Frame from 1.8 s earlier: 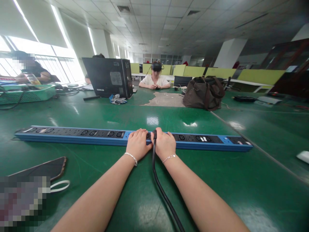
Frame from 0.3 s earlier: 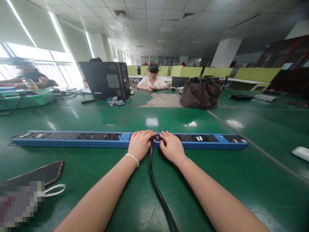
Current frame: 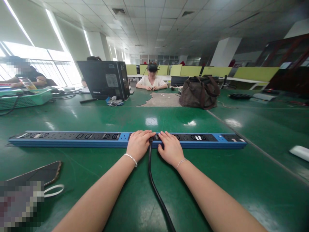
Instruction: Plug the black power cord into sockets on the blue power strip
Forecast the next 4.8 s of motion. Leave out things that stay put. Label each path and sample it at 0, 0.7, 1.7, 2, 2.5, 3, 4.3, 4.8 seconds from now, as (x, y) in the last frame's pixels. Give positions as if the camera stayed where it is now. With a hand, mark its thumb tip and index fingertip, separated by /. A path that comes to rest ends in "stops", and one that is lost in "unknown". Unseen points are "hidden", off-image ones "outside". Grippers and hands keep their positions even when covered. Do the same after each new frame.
black power cord with plug: (150, 173) (150, 171) (112, 176) (113, 176) (114, 177) (114, 177) (115, 179) (91, 180)
left hand: (150, 138)/(155, 134) (153, 138)/(155, 134) (120, 135)/(120, 128) (122, 136)/(124, 130) (123, 138)/(124, 132) (124, 138)/(125, 132) (124, 137)/(125, 131) (94, 133)/(92, 127)

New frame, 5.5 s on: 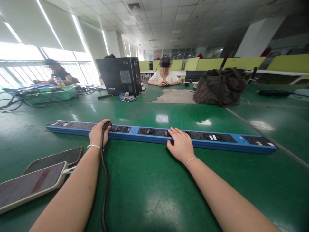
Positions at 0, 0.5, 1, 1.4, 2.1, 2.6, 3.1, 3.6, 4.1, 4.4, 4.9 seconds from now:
black power cord with plug: (105, 166) (104, 168) (101, 170) (97, 169) (96, 170) (95, 169) (95, 166) (95, 166) (101, 165) (114, 166) (116, 168)
left hand: (110, 126)/(109, 121) (109, 128)/(111, 122) (107, 126)/(105, 123) (107, 125)/(106, 123) (111, 127)/(110, 124) (112, 127)/(110, 125) (112, 126)/(104, 124) (112, 125)/(105, 129) (110, 120)/(106, 126) (132, 122)/(124, 129) (134, 127)/(129, 132)

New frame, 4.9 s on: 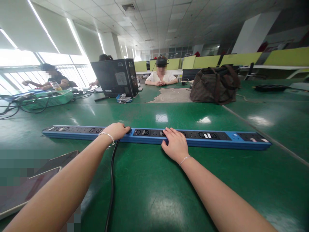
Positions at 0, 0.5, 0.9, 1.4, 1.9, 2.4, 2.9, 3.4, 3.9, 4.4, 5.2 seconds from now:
black power cord with plug: (112, 171) (113, 172) (114, 173) (114, 173) (114, 171) (124, 166) (136, 169) (137, 170) (140, 171) (141, 172) (142, 174)
left hand: (129, 129)/(125, 133) (131, 129)/(125, 133) (132, 130)/(125, 133) (132, 129)/(126, 133) (132, 129)/(125, 135) (142, 121)/(137, 130) (156, 127)/(150, 130) (157, 128)/(152, 128) (156, 129)/(152, 130) (158, 131)/(154, 133) (147, 140)/(148, 133)

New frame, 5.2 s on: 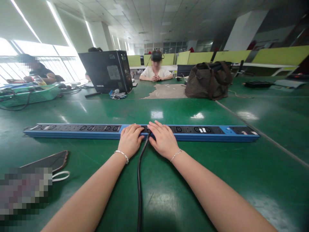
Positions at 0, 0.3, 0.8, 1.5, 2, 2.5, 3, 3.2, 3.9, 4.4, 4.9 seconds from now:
black power cord with plug: (139, 171) (139, 172) (140, 170) (141, 169) (141, 169) (159, 163) (196, 169) (196, 170) (194, 171) stops
right hand: (149, 137)/(147, 126) (148, 133)/(146, 126) (150, 134)/(146, 127) (152, 132)/(150, 122) (152, 130)/(149, 124) (166, 120)/(166, 112) (192, 129)/(189, 122) (192, 129)/(187, 122) (188, 131)/(186, 125) stops

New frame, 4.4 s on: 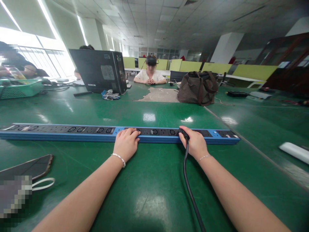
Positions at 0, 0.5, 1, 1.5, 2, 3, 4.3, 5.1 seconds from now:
black power cord with plug: (185, 171) (185, 173) (186, 174) (229, 173) (228, 175) (224, 177) (242, 176) (236, 177)
right hand: (181, 134)/(179, 128) (182, 134)/(180, 127) (181, 132)/(182, 129) (215, 125)/(213, 125) (212, 130)/(209, 129) (208, 133)/(209, 129) (226, 130)/(223, 129) (217, 133)/(216, 130)

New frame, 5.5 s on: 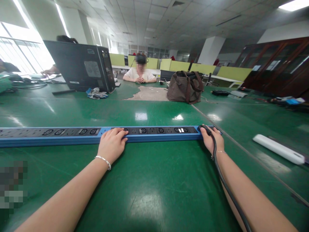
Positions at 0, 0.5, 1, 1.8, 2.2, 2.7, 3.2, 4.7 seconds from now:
black power cord with plug: (218, 169) (217, 169) (218, 169) (217, 167) (212, 167) (210, 168) (210, 168) (219, 165)
right hand: (202, 129)/(203, 126) (202, 129)/(202, 127) (206, 127)/(205, 127) (201, 127)/(200, 126) (196, 127)/(197, 123) (194, 128)/(195, 126) (194, 129)/(194, 126) (208, 122)/(203, 122)

